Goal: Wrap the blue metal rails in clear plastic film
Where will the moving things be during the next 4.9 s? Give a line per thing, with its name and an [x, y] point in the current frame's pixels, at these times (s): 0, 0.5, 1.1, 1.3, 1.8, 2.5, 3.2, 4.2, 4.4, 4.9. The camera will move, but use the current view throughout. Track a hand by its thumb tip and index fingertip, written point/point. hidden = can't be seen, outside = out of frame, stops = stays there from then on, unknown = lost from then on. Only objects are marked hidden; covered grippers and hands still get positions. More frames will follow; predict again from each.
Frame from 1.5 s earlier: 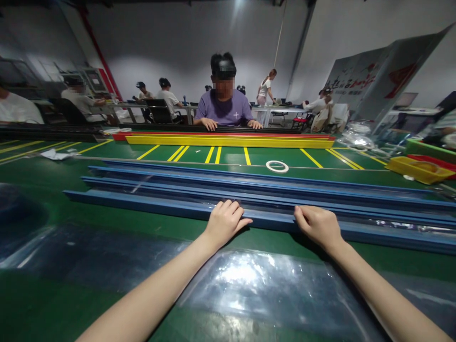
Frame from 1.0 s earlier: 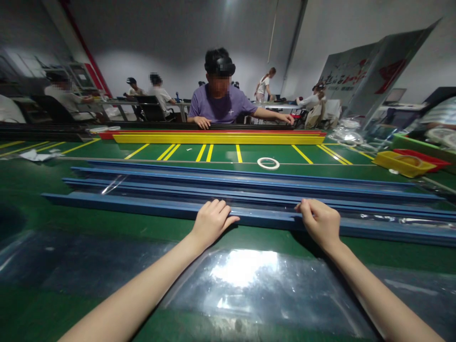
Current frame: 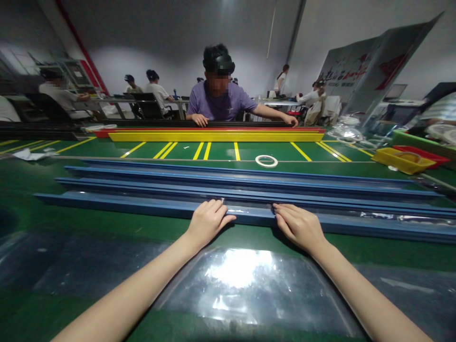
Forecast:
right hand: [278, 217]/[273, 214] [277, 217]/[273, 214] [277, 217]/[272, 213] [277, 217]/[271, 213] [277, 217]/[272, 213] [277, 217]/[274, 215] [253, 204]/[258, 211] [236, 200]/[242, 207] [242, 202]/[247, 209] [256, 208]/[261, 217]

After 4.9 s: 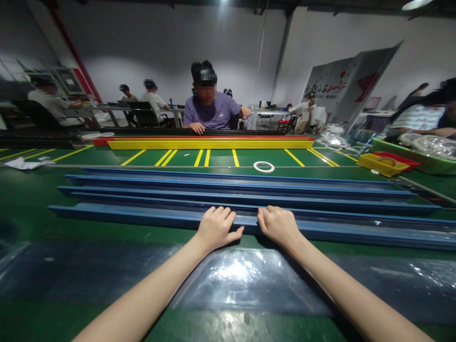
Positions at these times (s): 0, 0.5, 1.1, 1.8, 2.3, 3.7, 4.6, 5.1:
long blue metal rail: [252, 220] [258, 221] [260, 223] [260, 229] stops
left hand: [242, 226]/[231, 223] [241, 227]/[229, 222] [214, 226]/[205, 225] [217, 235]/[210, 229] [217, 232]/[209, 226] [216, 232]/[205, 231] stops
right hand: [259, 210]/[263, 218] [259, 210]/[263, 218] [258, 211]/[263, 220] [265, 220]/[273, 230] [276, 218]/[284, 229] [258, 238]/[253, 225] stops

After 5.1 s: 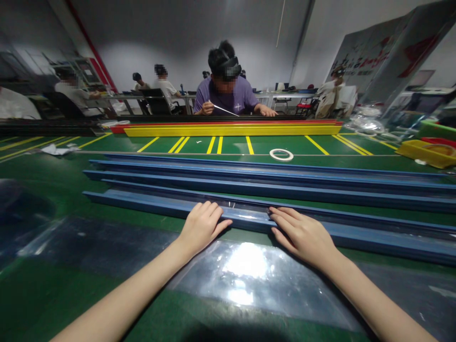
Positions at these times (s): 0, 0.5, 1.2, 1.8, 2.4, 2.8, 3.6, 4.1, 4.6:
long blue metal rail: [276, 221] [276, 222] [276, 222] [273, 222] [273, 222] [273, 223] [273, 221] [272, 221] [290, 223]
right hand: [275, 230]/[270, 218] [275, 229]/[270, 219] [275, 229]/[270, 219] [243, 228]/[241, 218] [243, 228]/[239, 216] [243, 227]/[241, 218] [238, 211]/[247, 219] [238, 210]/[248, 217] [268, 212]/[280, 221]

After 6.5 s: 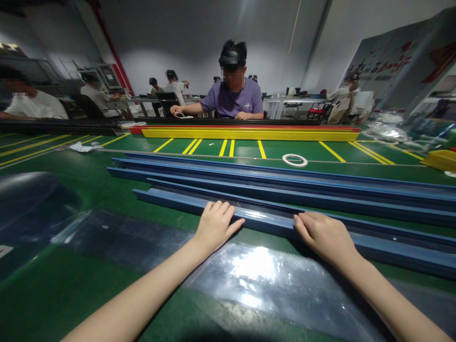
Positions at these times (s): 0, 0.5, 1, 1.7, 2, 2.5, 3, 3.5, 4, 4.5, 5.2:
long blue metal rail: [311, 230] [314, 232] [319, 235] [327, 238] [331, 242] [335, 243] [334, 252] [329, 260] [318, 256] [299, 250] [288, 246]
left hand: [243, 220]/[232, 218] [242, 220]/[235, 212] [243, 219]/[234, 214] [243, 221]/[235, 215] [245, 225]/[236, 219] [246, 225]/[234, 222] [246, 232]/[231, 230] [240, 242]/[231, 238] [168, 198]/[169, 208] [151, 202]/[156, 209] [150, 200]/[154, 210]
right hand: [294, 219]/[302, 229] [286, 230]/[295, 230] [286, 229]/[297, 231] [295, 229]/[306, 235] [311, 237]/[326, 244] [309, 239]/[323, 245] [283, 242]/[290, 244] [276, 248]/[291, 255] [256, 246]/[264, 248] [227, 241]/[236, 242] [196, 236]/[204, 232]

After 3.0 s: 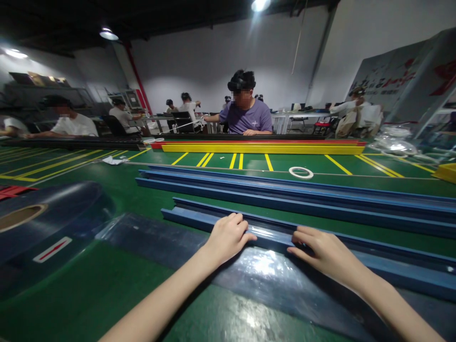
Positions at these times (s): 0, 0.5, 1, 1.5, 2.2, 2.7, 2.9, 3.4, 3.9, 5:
long blue metal rail: [336, 255] [332, 261] [321, 257] [305, 252] [295, 248] [291, 249] [291, 249] [291, 251] [296, 248] [326, 245]
left hand: [256, 236]/[243, 234] [251, 244]/[243, 241] [189, 204]/[189, 214] [173, 208]/[176, 215] [173, 206]/[175, 215] [161, 210]/[166, 217] [161, 209]/[166, 216] [162, 207]/[166, 214] [179, 205]/[183, 198] [279, 227]/[272, 221]
right hand: [290, 246]/[297, 249] [284, 250]/[298, 258] [266, 249]/[274, 252] [240, 243]/[248, 246] [212, 238]/[219, 236] [194, 232]/[200, 230] [187, 231]/[191, 227] [181, 231]/[179, 217] [246, 243]/[237, 236] [305, 247]/[302, 222]

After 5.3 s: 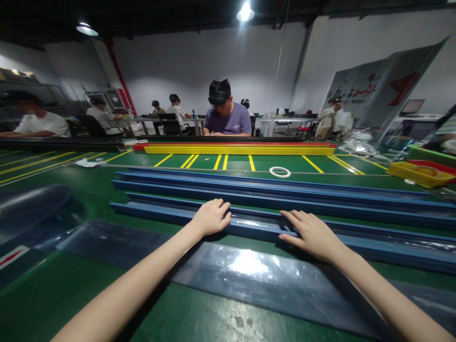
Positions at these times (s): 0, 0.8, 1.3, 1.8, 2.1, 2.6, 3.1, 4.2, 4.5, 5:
long blue metal rail: [285, 232] [272, 224] [270, 222] [271, 218] [269, 213] [265, 207] [266, 203] stops
left hand: [230, 214]/[230, 208] [208, 206]/[210, 202] [258, 212]/[254, 209] [235, 206]/[237, 196] [235, 202]/[237, 191] [237, 196]/[236, 190] [237, 194]/[235, 189] [245, 181]/[243, 173] [246, 176]/[242, 169] [251, 177]/[244, 171]
right hand: [282, 235]/[280, 214] [286, 233]/[284, 211] [273, 230]/[273, 208] [276, 224]/[271, 202] [273, 218]/[272, 197] [272, 210]/[270, 192] [271, 204]/[270, 188] [277, 185]/[276, 178] [274, 181]/[275, 172] [267, 179]/[271, 176]

